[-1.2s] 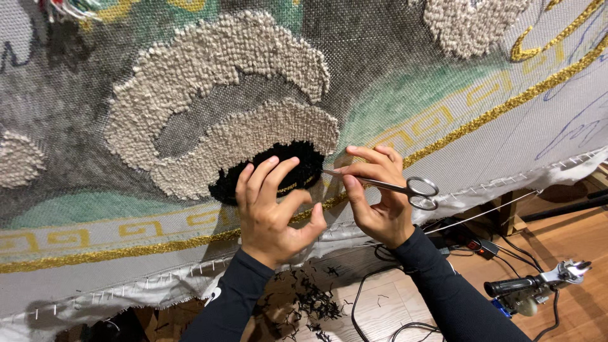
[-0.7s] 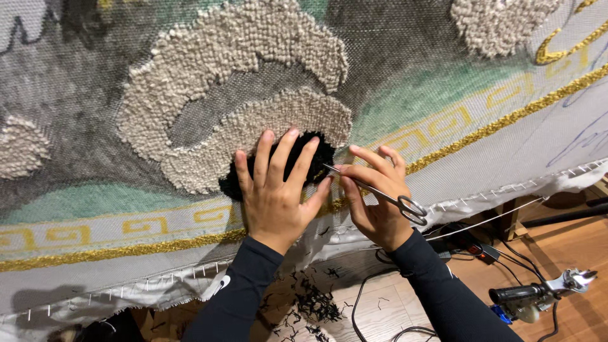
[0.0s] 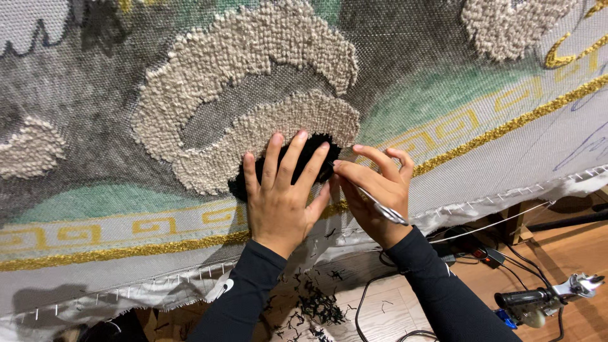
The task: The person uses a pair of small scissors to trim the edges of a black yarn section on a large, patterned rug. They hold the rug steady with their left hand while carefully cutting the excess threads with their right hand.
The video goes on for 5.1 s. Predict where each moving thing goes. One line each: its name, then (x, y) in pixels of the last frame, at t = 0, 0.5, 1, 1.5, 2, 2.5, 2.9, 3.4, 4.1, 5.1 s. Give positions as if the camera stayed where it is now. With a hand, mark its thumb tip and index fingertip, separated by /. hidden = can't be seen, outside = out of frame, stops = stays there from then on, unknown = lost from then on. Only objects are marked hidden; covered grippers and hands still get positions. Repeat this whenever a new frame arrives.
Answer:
small metal scissors: (373, 200) (377, 197) (381, 195) (368, 197) (377, 196) (374, 197) (386, 197) (370, 201) (372, 201) (380, 199)

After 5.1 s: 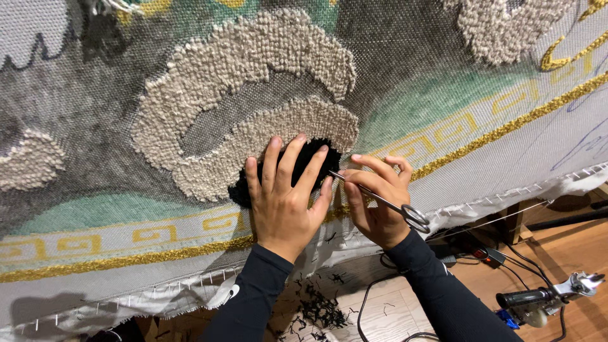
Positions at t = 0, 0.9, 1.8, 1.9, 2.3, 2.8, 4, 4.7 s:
small metal scissors: (382, 200) (377, 200) (383, 199) (379, 200) (384, 198) (380, 192) stops
right hand: (347, 181)/(349, 176) (342, 176)/(342, 173) (348, 178)/(349, 177) (346, 177)/(347, 175) (349, 177)/(351, 174) (344, 171)/(344, 168) (340, 167)/(340, 165) (340, 172)/(341, 167)

